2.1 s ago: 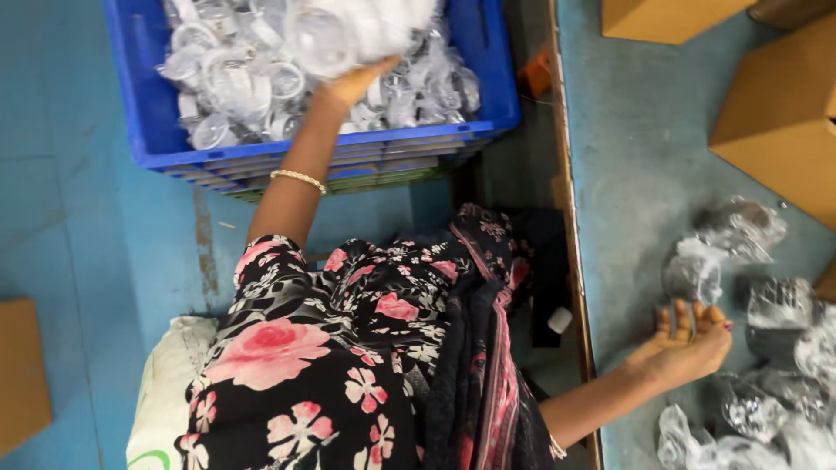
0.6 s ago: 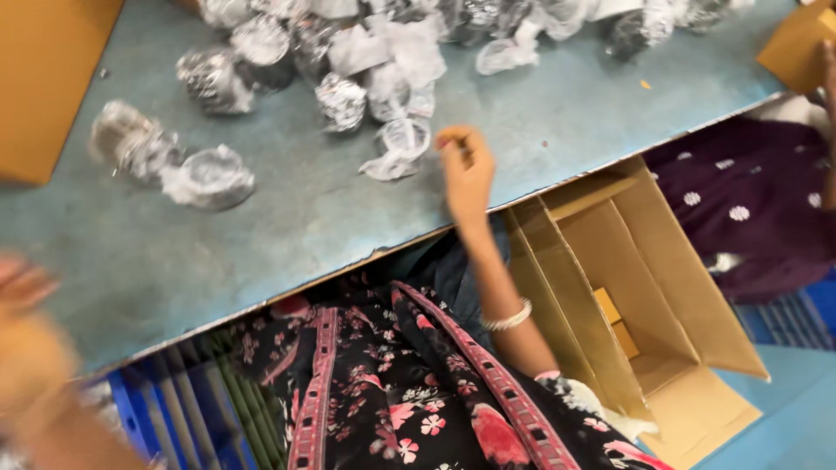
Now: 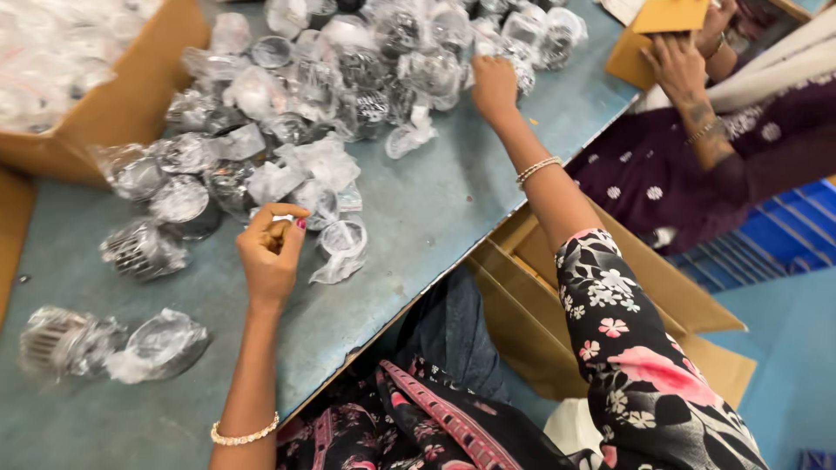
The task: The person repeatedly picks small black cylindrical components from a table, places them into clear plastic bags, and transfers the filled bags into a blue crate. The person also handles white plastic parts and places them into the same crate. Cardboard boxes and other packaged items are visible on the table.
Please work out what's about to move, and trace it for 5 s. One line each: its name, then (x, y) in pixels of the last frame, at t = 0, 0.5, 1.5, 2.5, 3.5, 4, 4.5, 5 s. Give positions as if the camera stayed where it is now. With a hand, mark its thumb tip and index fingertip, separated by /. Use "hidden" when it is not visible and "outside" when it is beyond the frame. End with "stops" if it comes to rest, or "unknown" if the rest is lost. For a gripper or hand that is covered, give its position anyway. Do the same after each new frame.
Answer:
bagged white ring: (410, 134) (388, 138) (279, 218) (272, 239) (248, 234) (255, 237) (256, 234) (239, 235)
bagged white ring: hidden hidden hidden (385, 8) (260, 202) (270, 203) (274, 202) (255, 206)
bagged metal heat sink: (517, 73) (529, 101) stops
bagged dark metal part: hidden hidden hidden hidden hidden hidden (402, 76) (434, 85)
left hand: (297, 224)/(301, 219) (314, 224)/(317, 215) (276, 217)/(259, 198) (251, 239)/(249, 203) (220, 237)/(233, 206) (225, 232)/(237, 203) (230, 231)/(246, 202) (208, 232)/(217, 206)
right hand: (480, 80)/(476, 67) (416, 156)/(413, 135) outside outside (306, 60)/(308, 24) (379, 35)/(421, 5) (384, 94)/(398, 47) (436, 103)/(452, 73)

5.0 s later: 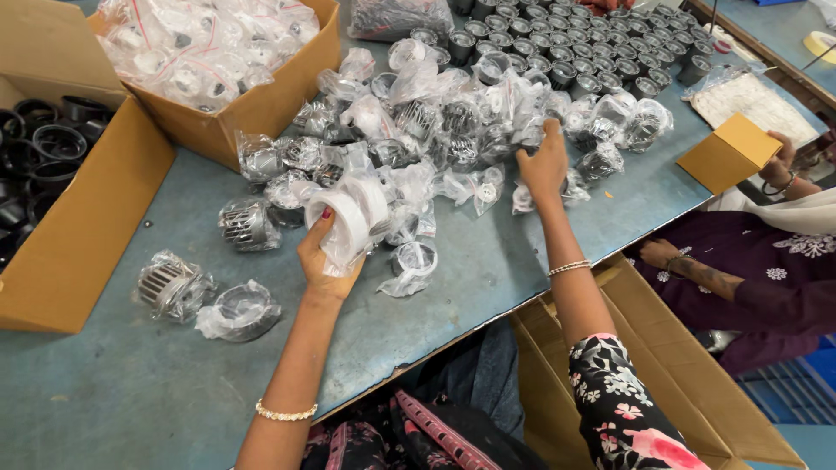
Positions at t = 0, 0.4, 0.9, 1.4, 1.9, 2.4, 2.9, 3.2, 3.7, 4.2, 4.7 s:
bagged white ring: (337, 227) (341, 227) (338, 224) (343, 223) (352, 225) (339, 241) (318, 263) (338, 272) (375, 245) (361, 247) (356, 270)
bagged white ring: (367, 202) (370, 204) (367, 200) (372, 199) (379, 199) (367, 215) (347, 238) (367, 252) (397, 222) (396, 229) (389, 255)
bagged white ring: (648, 123) (648, 123) (648, 123) (648, 123) (648, 123) (678, 114) (689, 101) (689, 101) (663, 125) (529, 116) (391, 195)
bagged dark metal part: (529, 133) (569, 188) (569, 188) hidden hidden hidden hidden hidden hidden hidden hidden
left hand: (327, 216)/(337, 196) (329, 215)/(339, 196) (327, 214)/(338, 192) (332, 215)/(343, 193) (339, 215)/(349, 195) (327, 228)/(335, 214) (312, 244)/(312, 230) (322, 252)/(320, 235) (358, 234)/(360, 210) (351, 239)/(374, 217) (345, 257)/(369, 227)
right hand: (524, 149)/(545, 126) (499, 126)/(509, 112) (452, 123)/(462, 111) (506, 86)/(532, 65) (523, 66)/(542, 61) (633, 74)/(649, 69) (661, 98)/(662, 96) (671, 129)/(697, 114) (652, 138)/(660, 131) (565, 115)/(550, 114) (377, 148)/(378, 157)

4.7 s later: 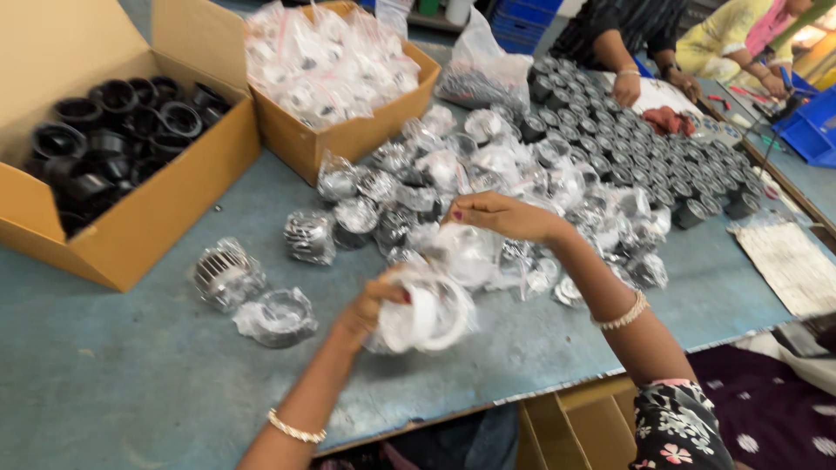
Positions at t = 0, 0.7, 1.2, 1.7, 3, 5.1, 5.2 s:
bagged white ring: (408, 316) (413, 311) (408, 276) (438, 344) (424, 341) hidden hidden
bagged white ring: (443, 311) (449, 302) (443, 274) (467, 343) hidden hidden hidden
bagged white ring: (464, 255) (452, 233) (429, 220) (445, 282) (435, 286) hidden hidden
bagged white ring: (485, 127) (484, 122) (471, 216) (473, 261) (473, 249) hidden hidden
left hand: (401, 301)/(430, 278) (408, 289)/(434, 266) (410, 268)/(424, 243) (454, 336)/(442, 242) (433, 323)/(430, 261) unknown
right hand: (462, 209)/(459, 217) (478, 135)/(487, 118) (473, 219)/(467, 203) (470, 275)/(469, 254) (451, 361)/(456, 329) (429, 375)/(427, 363) (431, 375)/(430, 363)

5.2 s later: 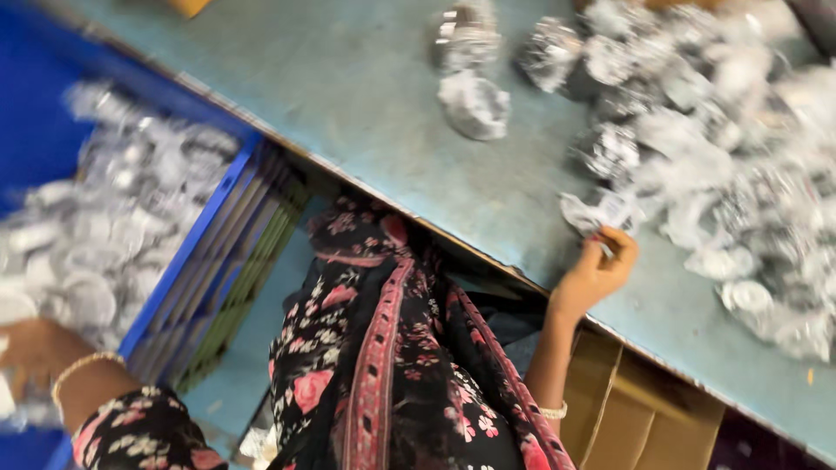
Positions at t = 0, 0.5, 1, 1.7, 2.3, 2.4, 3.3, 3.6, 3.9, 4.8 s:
bagged grey ring: (601, 213) (610, 227) (585, 234) (621, 119) (609, 168) (605, 189) (585, 108) (585, 108) (586, 106) (581, 13)
bagged grey ring: hidden (706, 157) (706, 157) (706, 157) (710, 217) (705, 183) (650, 97) (650, 96) (651, 91) outside
bagged grey ring: hidden hidden (708, 101) (708, 101) (708, 101) (708, 101) (716, 121) (687, 139) (693, 136) outside
right hand: (592, 242)/(603, 231) (614, 250)/(655, 243) (596, 244)/(610, 253) (676, 218)/(729, 191) (700, 226)/(715, 218) (692, 196)/(724, 185) (738, 126)/(749, 120) (720, 135)/(734, 140) (720, 135)/(741, 135) (663, 155)/(676, 141)

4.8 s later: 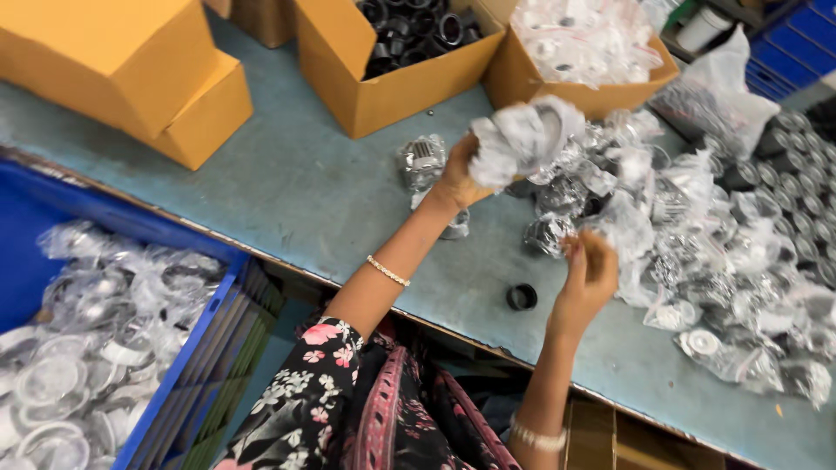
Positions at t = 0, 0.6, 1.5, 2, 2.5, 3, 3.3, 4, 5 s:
zip bag with white disc: (705, 347) (705, 347) (705, 347) (705, 347) (705, 347) (713, 362) (688, 345) (586, 321) hidden
zip bag with white discs: (671, 316) (671, 316) (671, 316) (671, 316) (671, 316) (671, 316) (671, 316) (595, 294) hidden
left hand: (473, 135)/(514, 137) outside unknown
right hand: (578, 249)/(584, 237) (548, 318)/(548, 311) unknown

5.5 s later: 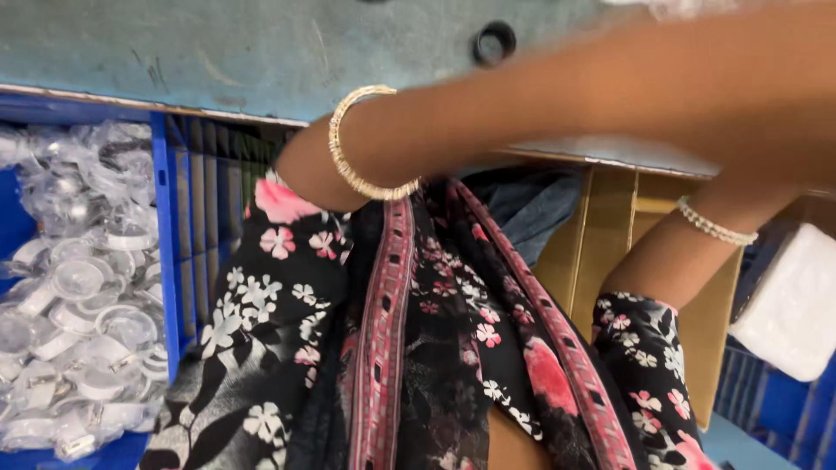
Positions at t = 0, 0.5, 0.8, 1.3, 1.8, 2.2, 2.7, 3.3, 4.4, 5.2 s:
left hand: (712, 217)/(763, 187) outside outside outside outside outside outside outside outside outside

